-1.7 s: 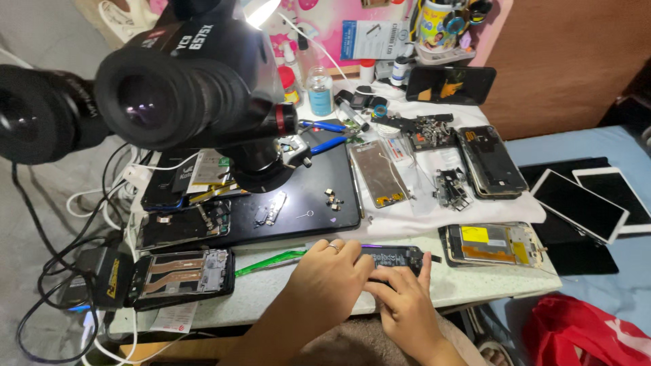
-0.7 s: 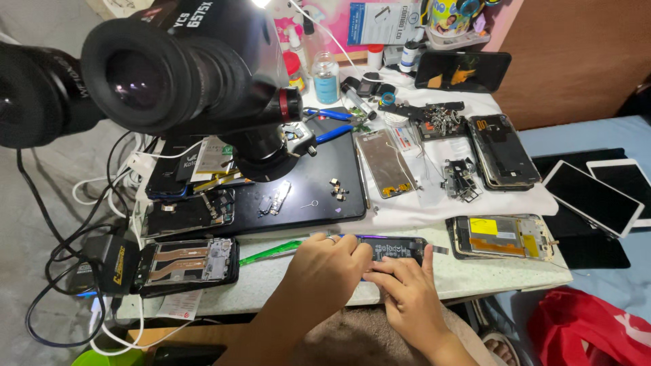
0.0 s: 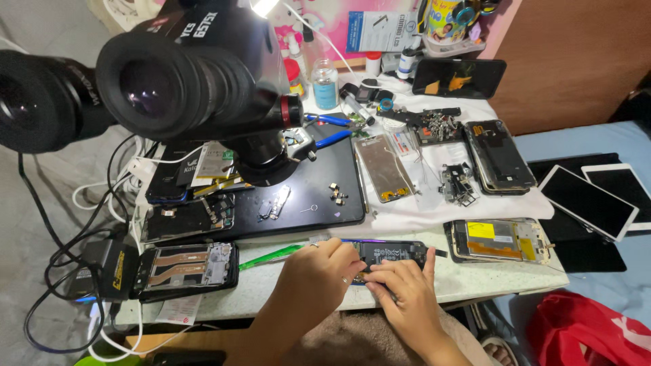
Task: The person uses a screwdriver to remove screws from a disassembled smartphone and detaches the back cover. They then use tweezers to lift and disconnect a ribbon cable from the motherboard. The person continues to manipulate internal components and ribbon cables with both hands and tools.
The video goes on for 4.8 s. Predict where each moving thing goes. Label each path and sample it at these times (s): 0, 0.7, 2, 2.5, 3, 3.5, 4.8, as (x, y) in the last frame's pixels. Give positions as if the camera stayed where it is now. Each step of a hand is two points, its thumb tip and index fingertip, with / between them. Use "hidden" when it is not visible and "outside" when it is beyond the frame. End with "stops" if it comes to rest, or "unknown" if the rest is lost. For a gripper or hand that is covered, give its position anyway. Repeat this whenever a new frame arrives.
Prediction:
silver precision screwdriver with red cap: hidden (336, 273) (337, 249) stops
left hand: (360, 266)/(349, 264) (346, 258)/(342, 258) (335, 261)/(330, 265) stops

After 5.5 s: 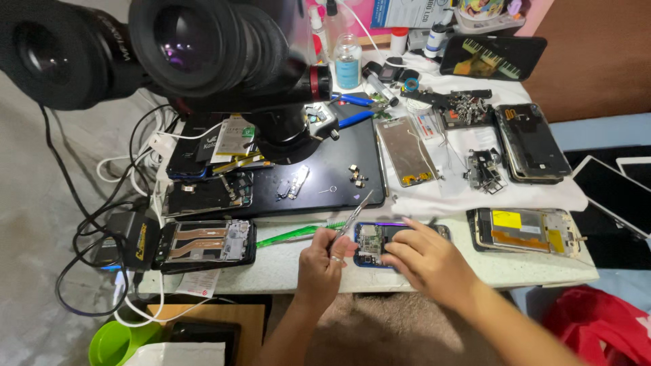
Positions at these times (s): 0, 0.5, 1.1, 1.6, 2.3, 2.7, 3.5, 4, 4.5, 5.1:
opened blue smartphone with orange ribbon cable: (395, 243) (398, 246) (409, 255) (421, 227) (415, 233) (412, 234) stops
silver precision screwdriver with red cap: (348, 224) (352, 230) (350, 225) (349, 222) (358, 233) (360, 232) (358, 228) (356, 228) (359, 219) (350, 218)
left hand: (347, 237)/(344, 245) (352, 243)/(340, 250) (352, 232)/(339, 233) (359, 230)/(365, 231) (370, 242)/(368, 247) (371, 242)/(369, 247) (371, 241)/(367, 246) (367, 238)/(365, 242) (355, 230)/(355, 228) (342, 230)/(338, 222)
right hand: (386, 260)/(389, 246) (392, 276)/(396, 221) (408, 243)/(398, 234) (431, 223)/(435, 210) (423, 227)/(426, 209) (417, 227)/(420, 207) (413, 228)/(414, 207) stops

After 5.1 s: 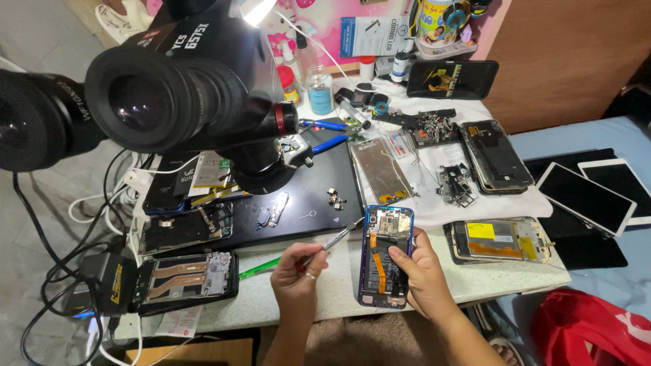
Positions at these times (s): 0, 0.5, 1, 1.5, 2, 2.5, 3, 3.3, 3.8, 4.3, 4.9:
opened blue smartphone with orange ribbon cable: (386, 257) (386, 257) (387, 256) (387, 257) (387, 256) (387, 259) (394, 285) (397, 289) (401, 298) stops
silver precision screwdriver with red cap: (331, 243) (332, 248) (342, 252) (343, 252) (346, 251) (345, 248) (330, 251) (347, 242) (384, 235) (389, 239) (390, 242)
left hand: (324, 256)/(320, 248) (331, 259)/(323, 252) (345, 256)/(337, 256) (350, 254)/(343, 253) (353, 254)/(344, 253) (354, 251)/(346, 247) (334, 257)/(322, 250) (352, 244)/(344, 237) (390, 225)/(384, 208) (393, 228)/(389, 210) (394, 231)/(395, 213)
right hand: (392, 249)/(392, 229) (392, 248)/(391, 228) (391, 248)/(393, 226) (391, 248)/(394, 227) (392, 248)/(393, 226) (391, 249)/(391, 227) (394, 271)/(401, 236) (393, 276)/(400, 240) (393, 271)/(393, 244) stops

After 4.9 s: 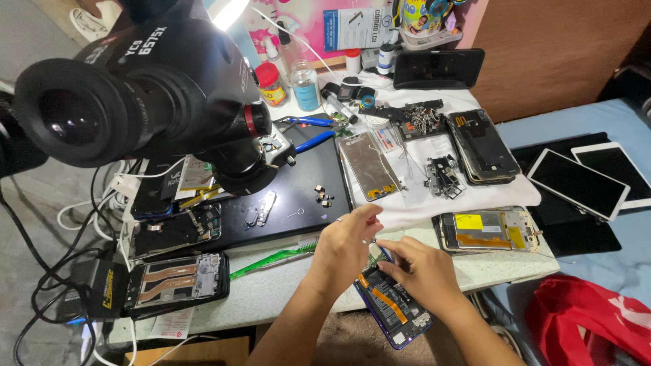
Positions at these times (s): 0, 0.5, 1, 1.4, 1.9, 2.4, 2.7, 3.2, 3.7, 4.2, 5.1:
silver precision screwdriver with red cap: (372, 239) (380, 243) (375, 238) (374, 238) (375, 230) (372, 233) (370, 234) (369, 232) (361, 224) (360, 224) (366, 231)
left hand: (377, 227)/(377, 209) (370, 235)/(393, 203) (377, 227)/(376, 197) (374, 226)/(373, 198) (376, 226)/(378, 200) (374, 226)/(372, 200) (373, 224)/(369, 208) (375, 223)/(366, 207) (359, 217)/(344, 203) (360, 219)/(349, 205) (367, 229)/(368, 215)
right hand: (380, 267)/(379, 243) (377, 267)/(379, 241) (377, 269)/(378, 241) (376, 260)/(380, 248) (374, 256)/(380, 240) (375, 256)/(375, 237) (374, 251)/(377, 235) stops

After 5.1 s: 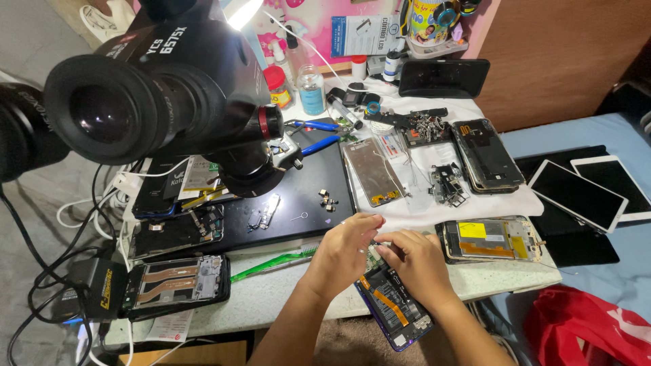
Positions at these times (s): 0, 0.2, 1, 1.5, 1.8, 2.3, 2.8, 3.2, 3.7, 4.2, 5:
silver precision screwdriver with red cap: (371, 235) (369, 231) (371, 224) (374, 222) (370, 228) (369, 230) (369, 228) (372, 224) (367, 227) (324, 237) (376, 242)
left hand: (372, 233)/(374, 218) (369, 226)/(368, 211) (374, 221)/(370, 213) (377, 221)/(372, 214) (375, 222)/(368, 212) (375, 221)/(368, 212) (374, 226)/(367, 214) (375, 225)/(368, 211) (366, 220)/(352, 207) (329, 237)/(319, 220) (363, 252)/(365, 249)
right hand: (378, 251)/(379, 240) (377, 250)/(378, 242) (378, 251)/(379, 242) (378, 249)/(378, 239) (377, 248)/(379, 240) (379, 248)/(379, 241) (378, 251)/(379, 244) (379, 251)/(381, 243) (379, 250)/(379, 242) (383, 247)/(380, 241) (379, 270)/(378, 239)

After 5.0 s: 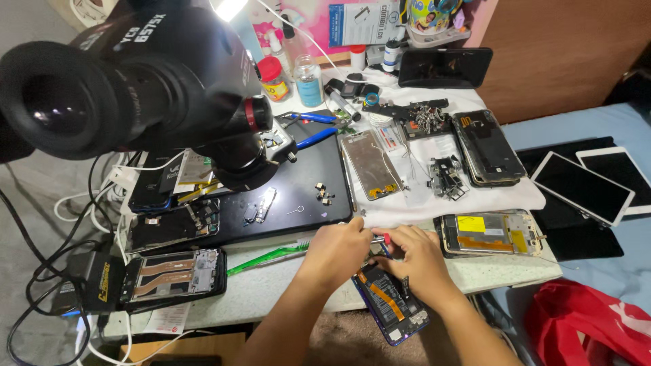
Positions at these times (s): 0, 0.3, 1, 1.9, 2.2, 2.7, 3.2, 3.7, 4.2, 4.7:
silver precision screwdriver with red cap: (372, 235) (376, 234) (382, 243) (320, 232) (311, 237) (328, 230) (337, 236) (337, 240) (330, 239) (327, 240)
left hand: (360, 244)/(361, 241) (362, 234)/(362, 235) (369, 250)/(368, 245) (333, 226)/(338, 230) (327, 228)/(334, 227) (327, 230)/(313, 213) (341, 234)/(327, 221) (338, 237)/(323, 224) (329, 236)/(315, 224) (325, 237)/(312, 223)

